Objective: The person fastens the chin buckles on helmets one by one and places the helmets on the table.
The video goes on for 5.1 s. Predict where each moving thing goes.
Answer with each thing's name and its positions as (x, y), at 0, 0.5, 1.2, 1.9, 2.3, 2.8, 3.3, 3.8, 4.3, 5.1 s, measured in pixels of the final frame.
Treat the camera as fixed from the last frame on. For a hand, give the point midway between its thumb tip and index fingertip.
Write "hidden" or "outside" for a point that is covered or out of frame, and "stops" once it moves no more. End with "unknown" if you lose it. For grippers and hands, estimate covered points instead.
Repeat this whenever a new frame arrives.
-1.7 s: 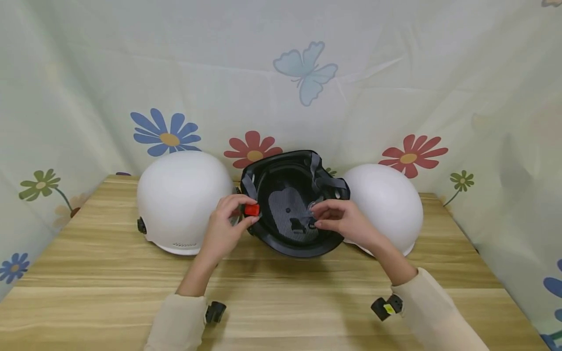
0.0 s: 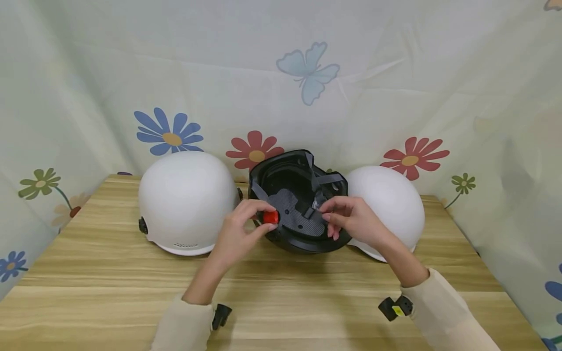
left hand: (270, 218) (274, 220) (277, 219) (283, 222) (283, 221) (286, 224) (284, 222) (283, 222) (278, 219) (280, 216)
right hand: (316, 215) (312, 218) (309, 219) (307, 222) (302, 220) (298, 225) (300, 226) (300, 223) stops

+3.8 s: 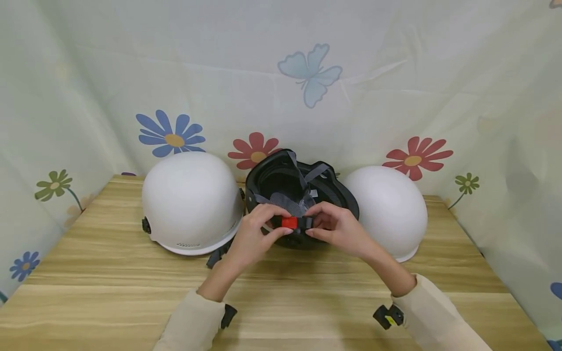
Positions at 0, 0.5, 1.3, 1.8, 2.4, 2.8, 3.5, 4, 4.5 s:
right hand: (301, 225) (300, 222) (302, 221) (300, 222) (297, 225) (299, 224) (307, 223) (317, 230) (325, 232)

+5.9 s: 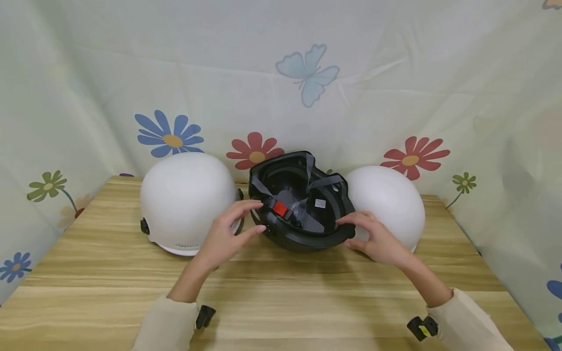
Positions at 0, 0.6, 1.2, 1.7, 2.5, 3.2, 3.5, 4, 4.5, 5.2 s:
left hand: (259, 215) (289, 233) (294, 248) (291, 255) (287, 250) (276, 226) (268, 220) (263, 213) (261, 214) (252, 210)

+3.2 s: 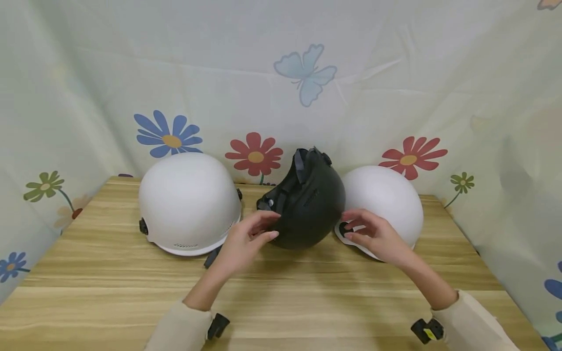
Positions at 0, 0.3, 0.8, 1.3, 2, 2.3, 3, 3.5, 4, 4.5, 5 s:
black helmet: (305, 199) (307, 198) (305, 196) (305, 198) (298, 196) (293, 196) (288, 196) (286, 198) (284, 205) stops
left hand: (274, 224) (266, 218) (261, 212) (259, 213) (251, 209) (247, 206) (241, 206) (241, 206) (247, 212) (246, 215) (243, 215)
right hand: (338, 226) (339, 227) (339, 230) (342, 227) (339, 225) (336, 223) (331, 217) stops

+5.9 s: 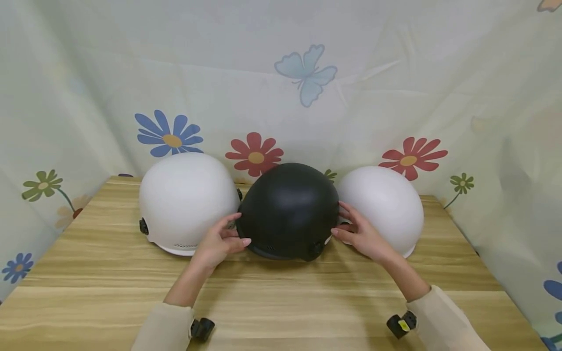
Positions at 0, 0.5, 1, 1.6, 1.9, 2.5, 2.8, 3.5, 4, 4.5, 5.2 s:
left hand: (242, 226) (243, 231) (242, 234) (244, 230) (250, 233) (250, 231) (247, 232) (197, 237) (156, 235) (149, 229) (150, 228)
right hand: (328, 215) (326, 213) (325, 222) (323, 226) (322, 217) (322, 218) (321, 227) (315, 230) (310, 231) (280, 232) (240, 231)

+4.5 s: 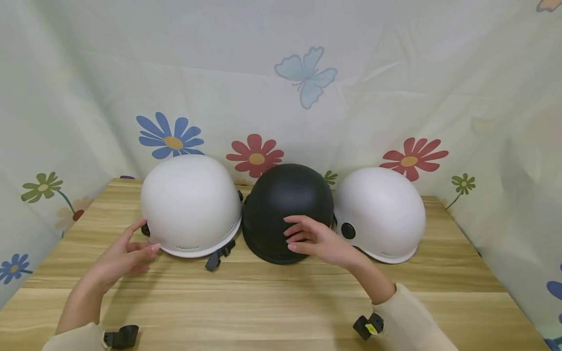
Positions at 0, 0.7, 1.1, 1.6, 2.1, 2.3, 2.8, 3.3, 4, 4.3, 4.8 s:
white helmet: (191, 206) (191, 206) (191, 206) (191, 206) (190, 205) (188, 205) (184, 201) (178, 192) (177, 193) (182, 193) (196, 200)
left hand: (150, 230) (151, 229) (151, 229) (151, 229) (151, 227) (150, 228) (149, 220) (141, 209) (138, 201) (142, 201) (166, 210)
right hand: (281, 233) (241, 232) (230, 220) unknown

